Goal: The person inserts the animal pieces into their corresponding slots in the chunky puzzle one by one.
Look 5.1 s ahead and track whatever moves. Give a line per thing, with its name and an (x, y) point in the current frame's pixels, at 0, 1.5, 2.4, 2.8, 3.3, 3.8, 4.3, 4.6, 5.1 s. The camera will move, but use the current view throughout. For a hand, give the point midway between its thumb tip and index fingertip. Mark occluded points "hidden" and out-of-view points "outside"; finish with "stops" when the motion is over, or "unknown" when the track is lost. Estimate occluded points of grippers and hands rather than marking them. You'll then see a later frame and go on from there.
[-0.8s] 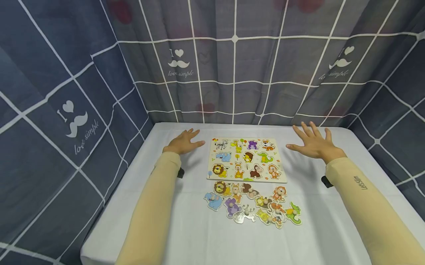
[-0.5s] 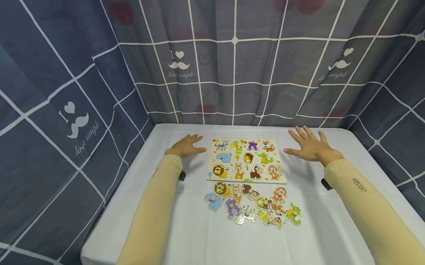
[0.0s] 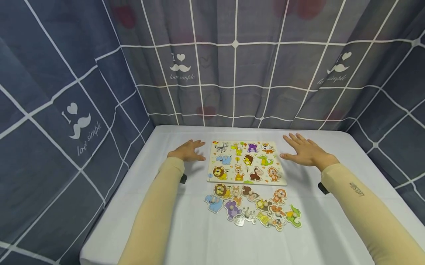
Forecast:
left hand: (203, 151) (208, 163) (209, 167) stops
right hand: (282, 146) (283, 162) (283, 171) (284, 173) (284, 177) (286, 178) (286, 185) (285, 186) (284, 192)

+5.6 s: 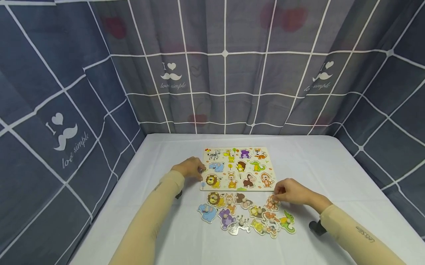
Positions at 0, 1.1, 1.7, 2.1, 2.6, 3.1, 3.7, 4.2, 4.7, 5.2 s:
orange monkey puzzle piece: (272, 203) (272, 203) (273, 201) (274, 195) (272, 190) (270, 183) (268, 181) stops
right hand: (274, 201) (271, 206) (273, 202) (273, 198) (271, 192) (270, 185) (267, 182) stops

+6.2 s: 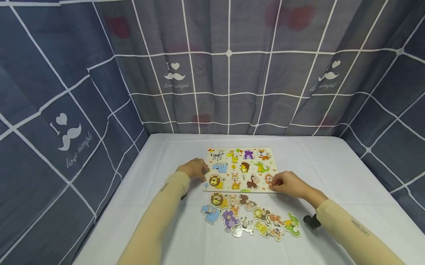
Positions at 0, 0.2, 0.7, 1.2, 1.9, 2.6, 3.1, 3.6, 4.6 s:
green crocodile puzzle piece: (292, 225) (292, 225) (292, 225) (292, 225) (291, 226) (292, 225) (293, 222) (293, 217) (285, 202)
right hand: (272, 190) (273, 195) (277, 208) (285, 222) (290, 229) (290, 229) (292, 226) (293, 221) (284, 205)

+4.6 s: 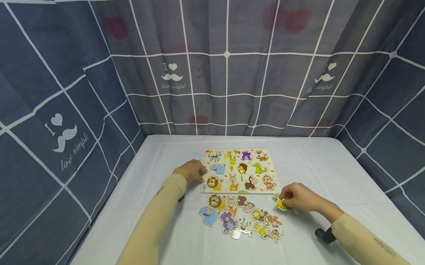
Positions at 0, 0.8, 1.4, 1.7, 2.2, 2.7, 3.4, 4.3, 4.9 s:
green crocodile puzzle piece: (284, 202) (278, 192) (272, 184) (271, 182) (268, 179) (266, 176) (263, 173) (259, 170) (259, 169)
right hand: (283, 206) (276, 193) (272, 185) (271, 182) (267, 179) (265, 177) (263, 173) (259, 170) (259, 170)

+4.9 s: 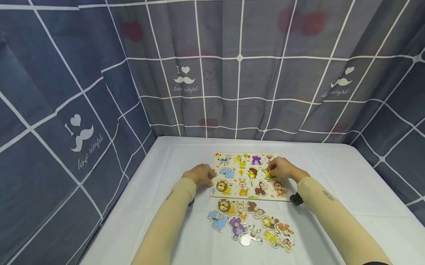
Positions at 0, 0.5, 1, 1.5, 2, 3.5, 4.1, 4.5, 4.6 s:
right hand: (270, 175) (269, 175) (269, 175) (269, 175) (272, 176) (277, 181) stops

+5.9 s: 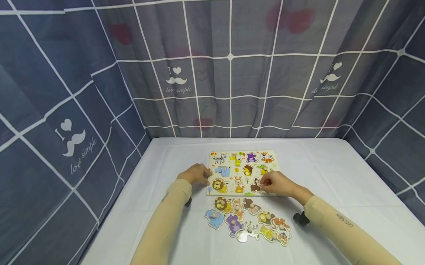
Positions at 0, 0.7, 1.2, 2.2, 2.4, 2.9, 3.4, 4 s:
right hand: (261, 189) (257, 194) (255, 197) (250, 206) (251, 207) stops

